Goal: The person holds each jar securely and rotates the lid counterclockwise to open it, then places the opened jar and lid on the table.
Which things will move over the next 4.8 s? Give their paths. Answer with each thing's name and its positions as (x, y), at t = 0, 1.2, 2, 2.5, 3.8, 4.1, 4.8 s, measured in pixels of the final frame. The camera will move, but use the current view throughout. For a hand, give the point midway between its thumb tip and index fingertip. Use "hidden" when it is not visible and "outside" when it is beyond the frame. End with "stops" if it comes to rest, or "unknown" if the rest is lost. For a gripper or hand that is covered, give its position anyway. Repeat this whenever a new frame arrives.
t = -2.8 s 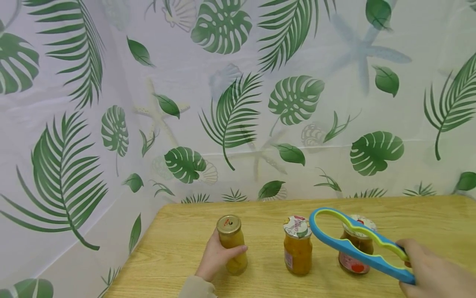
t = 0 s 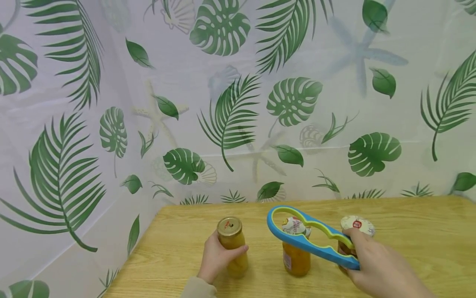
slim glass jar of yellow fruit: (234, 250) (260, 260) (279, 269) (288, 271) (288, 275) stops
gold metal jar lid: (229, 226) (256, 234) (275, 247) (288, 242) (289, 246) stops
blue and green jar opener: (314, 236) (312, 236) (287, 228) (285, 235) (286, 245) stops
left hand: (248, 229) (274, 239) (293, 245) (301, 243) (305, 249) stops
right hand: (340, 245) (340, 243) (320, 231) (318, 234) (320, 240) (318, 241) (324, 250)

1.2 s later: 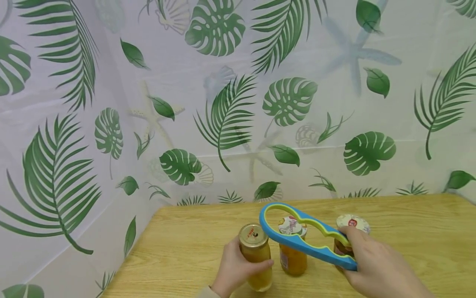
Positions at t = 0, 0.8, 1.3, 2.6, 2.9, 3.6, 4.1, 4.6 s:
slim glass jar of yellow fruit: (257, 260) (275, 268) (284, 270) (284, 274) stops
gold metal jar lid: (253, 234) (271, 247) (285, 241) (285, 246) stops
blue and green jar opener: (308, 235) (283, 227) (282, 235) (283, 245) stops
left hand: (271, 238) (289, 245) (297, 242) (301, 248) (301, 249) (301, 252) stops
right hand: (336, 242) (316, 230) (314, 233) (316, 239) (314, 240) (320, 249) stops

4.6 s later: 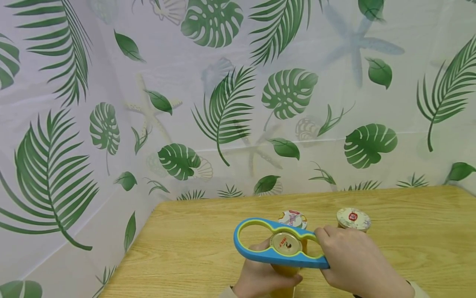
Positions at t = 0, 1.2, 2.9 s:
slim glass jar of yellow fruit: (285, 272) hidden (287, 285)
gold metal jar lid: (286, 244) (286, 247) (286, 259)
blue and green jar opener: (283, 243) (283, 246) (283, 258)

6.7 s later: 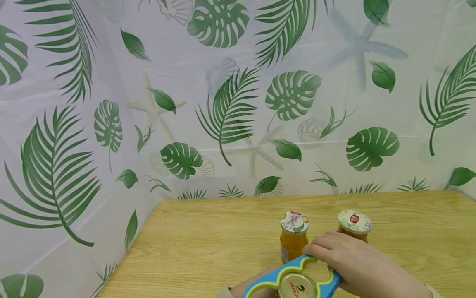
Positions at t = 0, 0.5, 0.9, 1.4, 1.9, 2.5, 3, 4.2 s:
slim glass jar of yellow fruit: hidden hidden hidden (274, 280) (260, 266) (243, 249) (235, 245) hidden
gold metal jar lid: (297, 287) (294, 280) (292, 264) (298, 243) (303, 231) stops
blue and green jar opener: (295, 282) (290, 278) (288, 267) (294, 242) (300, 231) stops
right hand: (315, 259) (314, 260) (316, 255) (323, 243) (328, 236) stops

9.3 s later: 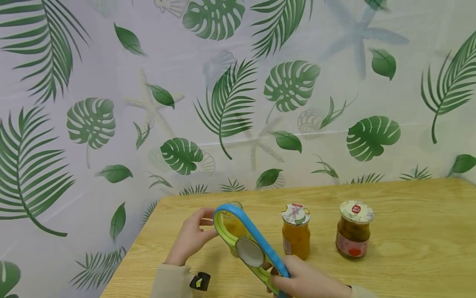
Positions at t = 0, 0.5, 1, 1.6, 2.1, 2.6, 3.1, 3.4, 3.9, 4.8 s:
gold metal jar lid: (250, 252) (240, 268) (235, 269) (226, 269) (228, 271) (233, 279) (241, 276) stops
blue and green jar opener: (251, 250) (242, 264) (235, 266) (227, 266) (229, 268) (231, 272) (230, 272) (230, 271) (233, 266) (249, 239)
left hand: (230, 213) (217, 215) (218, 216) (218, 216) (219, 216) (219, 216) (220, 216) (220, 216) (219, 215) (220, 211)
right hand: (275, 271) (265, 280) (259, 281) (251, 277) (252, 277) (254, 280) (254, 281) (254, 280) (257, 273) (269, 242)

